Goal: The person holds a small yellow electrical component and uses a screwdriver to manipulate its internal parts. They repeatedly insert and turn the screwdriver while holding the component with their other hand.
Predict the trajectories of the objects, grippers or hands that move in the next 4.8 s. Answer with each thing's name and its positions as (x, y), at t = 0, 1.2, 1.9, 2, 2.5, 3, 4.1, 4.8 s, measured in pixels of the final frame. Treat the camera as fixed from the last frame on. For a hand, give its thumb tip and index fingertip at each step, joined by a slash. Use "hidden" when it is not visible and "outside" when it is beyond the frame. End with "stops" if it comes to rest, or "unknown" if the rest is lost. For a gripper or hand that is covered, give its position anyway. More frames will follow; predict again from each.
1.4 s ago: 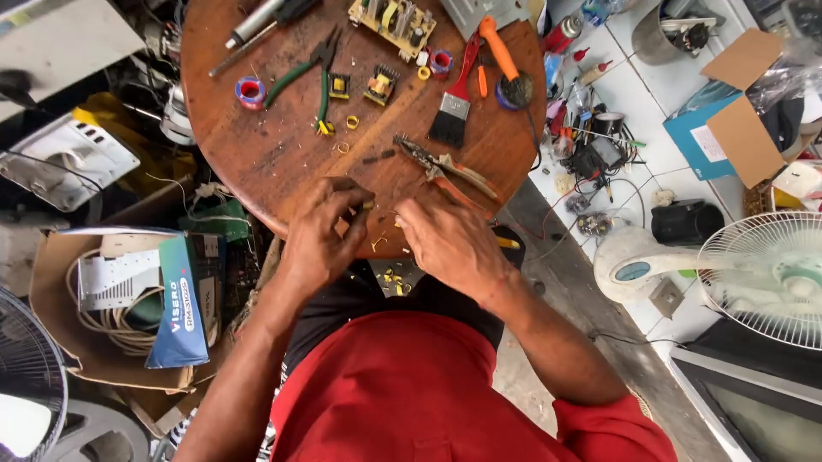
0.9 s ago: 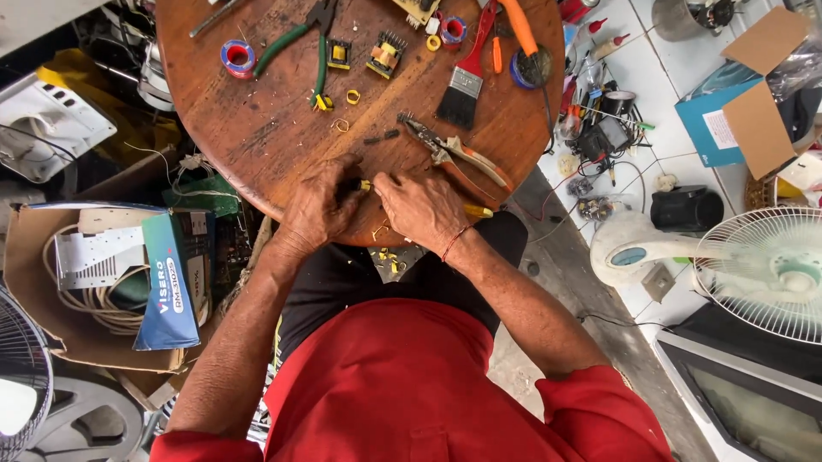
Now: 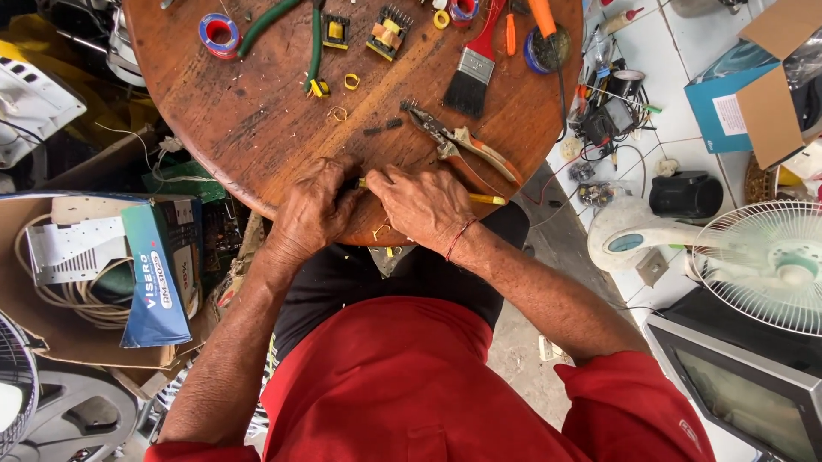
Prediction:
small yellow and black transformer: (360, 184) (363, 186) (364, 181) (363, 182) (362, 183) (362, 181) (365, 181) (391, 193)
yellow-handled blade tool: (480, 198) (477, 214) (476, 210) (476, 210) (474, 208) (472, 206) (477, 217) (542, 259)
left hand: (364, 189)/(354, 171) (364, 193)/(358, 169) (365, 188)/(357, 169) (364, 189)/(357, 168) (363, 189)/(357, 169) (365, 189)/(355, 175) (365, 188)/(356, 175) (394, 210)/(368, 168)
right hand: (386, 195)/(373, 182) (392, 200)/(380, 193) (391, 201)/(385, 194) (390, 200)/(384, 192) (386, 195)/(386, 193) (384, 196)/(380, 193) (397, 203)/(383, 190) (441, 238)/(442, 188)

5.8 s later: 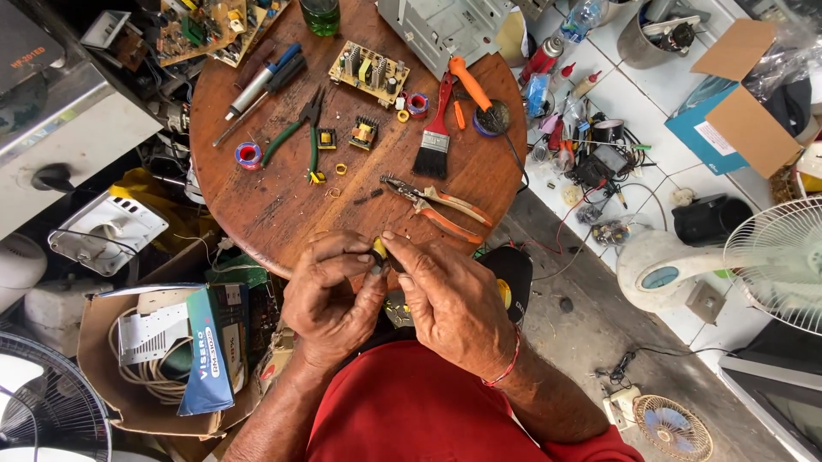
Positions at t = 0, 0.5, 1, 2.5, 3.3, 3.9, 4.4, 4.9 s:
small yellow and black transformer: (378, 248) (375, 254) (373, 260) (367, 261) (377, 260) (371, 263) (373, 260) (378, 266)
yellow-handled blade tool: (396, 263) (394, 275) (392, 280) (392, 273) hidden hidden (439, 269) (439, 272)
left hand: (384, 267)/(366, 266) (372, 271)/(358, 266) (371, 277)/(357, 272) (384, 281)/(355, 242) (380, 273)/(379, 245) (374, 275)/(372, 248) (374, 269)/(368, 240) (394, 279)/(386, 251)
right hand: (403, 273)/(378, 236) (401, 291)/(385, 246) (397, 293)/(384, 253) (400, 277)/(374, 249) (421, 281)/(401, 249) (420, 274)/(400, 241) (401, 262)/(399, 234) (404, 257)/(399, 264)

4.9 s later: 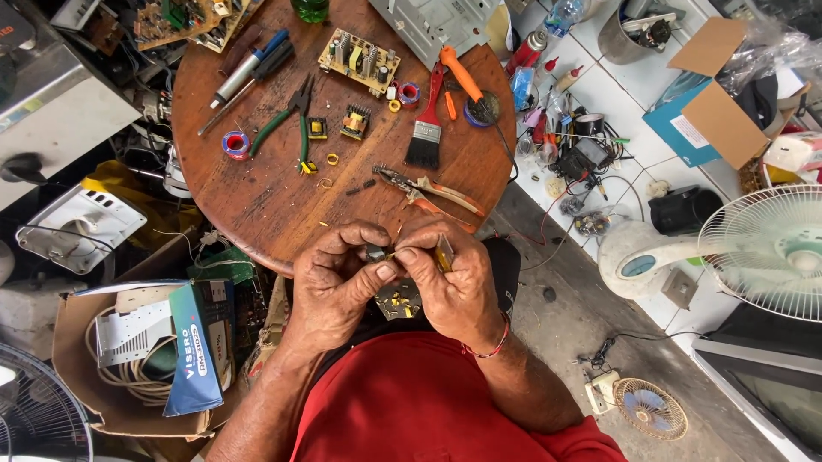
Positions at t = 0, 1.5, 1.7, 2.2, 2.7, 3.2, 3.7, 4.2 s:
small yellow and black transformer: (378, 253) (383, 246) (379, 244) (373, 261) (363, 264) (370, 266) (349, 266) (399, 263)
yellow-handled blade tool: (442, 257) (464, 265) (466, 263) (455, 262) (460, 247) (453, 261) hidden hidden
strip of yellow insulating tape: (392, 255) (419, 247) (420, 244) (422, 240) (411, 251) (422, 255) (394, 254) (437, 261)
left hand: (394, 265)/(385, 238) (363, 233)/(386, 229) (393, 254)/(391, 232) (403, 247)/(404, 255) (381, 263)/(385, 273) (393, 262)/(396, 270) (375, 266)/(372, 272) (421, 261)/(423, 265)
right hand: (407, 242)/(401, 250) (444, 238)/(442, 247) (436, 235)/(435, 243) (418, 250)/(420, 237) (431, 237)/(436, 223) (409, 259)/(419, 220) (422, 206)/(407, 195) (451, 255)/(446, 253)

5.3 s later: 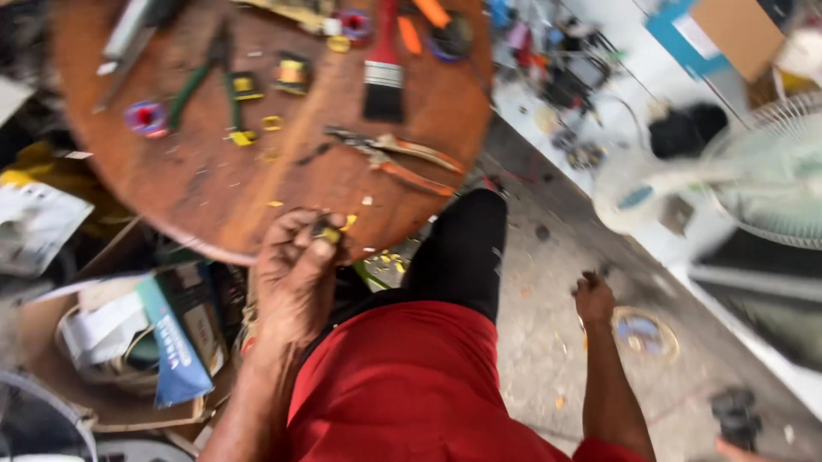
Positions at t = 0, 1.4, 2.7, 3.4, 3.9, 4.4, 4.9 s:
small yellow and black transformer: (327, 234) (297, 254) (301, 255) (300, 265) (301, 271) (310, 287) (282, 243)
yellow-handled blade tool: hidden (427, 275) (428, 272) (455, 269) (459, 282) (384, 277) (311, 272)
left hand: (330, 245)/(317, 214) (290, 265)/(290, 233) (297, 264)/(305, 243) (305, 274)/(314, 255) (304, 284)/(292, 271) (313, 299)/(308, 293) (265, 254)/(276, 222)
right hand: (580, 279)/(580, 274) (320, 287)/(301, 265) (343, 271)/(305, 246) (344, 283)/(306, 262) (353, 288)/(318, 276) (378, 244)/(340, 223) (325, 283)/(307, 248)

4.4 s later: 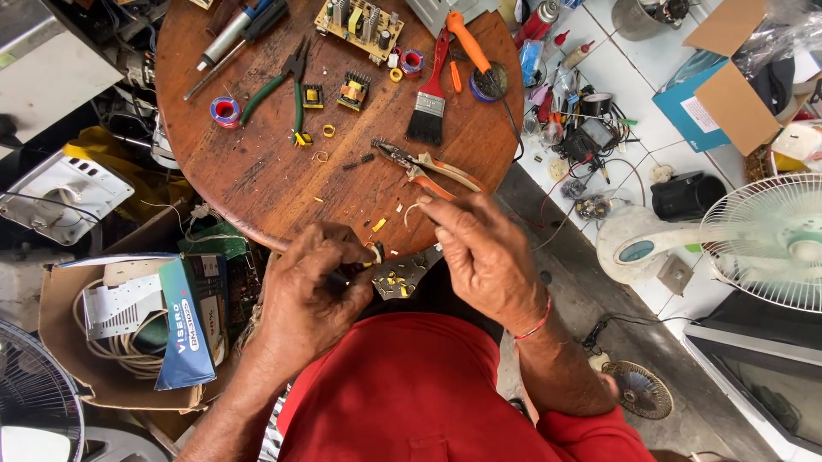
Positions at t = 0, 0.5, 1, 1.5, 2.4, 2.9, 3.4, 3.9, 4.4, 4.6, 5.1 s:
small yellow and black transformer: (372, 255) (353, 216) (354, 214) (355, 223) (359, 257) (360, 250) (366, 246) (349, 258) (367, 245) stops
yellow-handled blade tool: (440, 255) (378, 242) (374, 235) (375, 237) (380, 257) (383, 269) (385, 273) (383, 273) stops
left hand: (372, 268)/(371, 259) (340, 221)/(349, 199) (351, 224)/(348, 200) (366, 245)/(348, 215) (368, 277)/(350, 272) (368, 271)/(338, 247) (366, 271)/(345, 251) (352, 280)/(337, 266) (371, 260)/(354, 238) (371, 261)/(358, 242) (367, 268)/(356, 251)
right hand: (445, 221)/(418, 198) (388, 253)/(378, 220) (372, 244)/(359, 211) (378, 240)/(357, 210) (477, 250)/(469, 221) (378, 282)/(370, 245) (382, 277)/(362, 247) (465, 232)/(455, 208) (380, 274)/(366, 234) (385, 275)/(369, 236) (386, 278)/(364, 246)

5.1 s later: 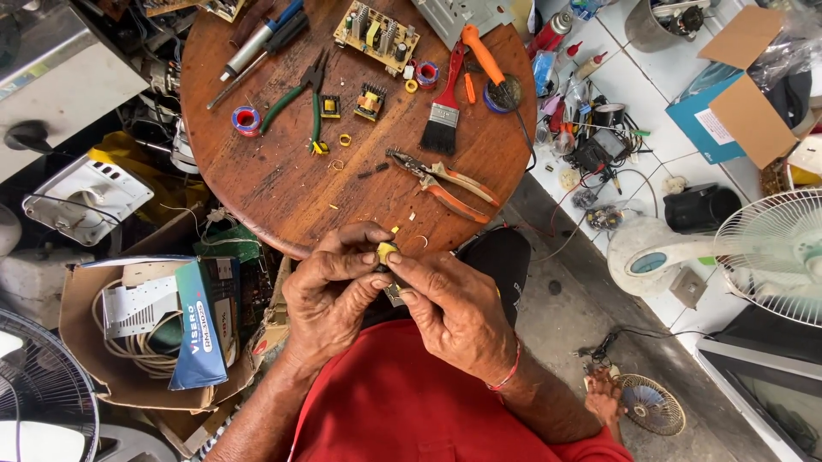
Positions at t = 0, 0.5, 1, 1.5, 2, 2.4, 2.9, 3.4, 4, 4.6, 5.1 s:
small yellow and black transformer: (385, 254) (377, 245) (377, 249) (374, 244) (365, 218) (371, 227) (373, 232) (374, 239) (374, 236) (374, 240) (367, 249)
yellow-handled blade tool: (397, 287) (409, 272) (400, 277) (444, 254) (399, 231) (390, 235) (389, 239) (511, 307) (397, 253) (394, 257) hidden
left hand: (383, 276)/(373, 260) (378, 267)/(359, 255) (379, 269)/(359, 258) (375, 263)/(360, 252) (361, 228)/(359, 196) (375, 232)/(367, 202) (376, 236)/(365, 216) (379, 240)/(367, 216) (381, 240)/(365, 217) (371, 246)/(358, 230) (375, 255)/(355, 249)
right hand: (402, 287)/(381, 255) (405, 284)/(396, 244) (395, 278)/(382, 251) (437, 257)/(429, 225) (407, 241)/(396, 228) (388, 240)/(387, 227) (386, 244)/(388, 235) (393, 254)/(395, 264) (394, 263)/(383, 220) (393, 263)/(378, 229) (389, 266)/(373, 238)

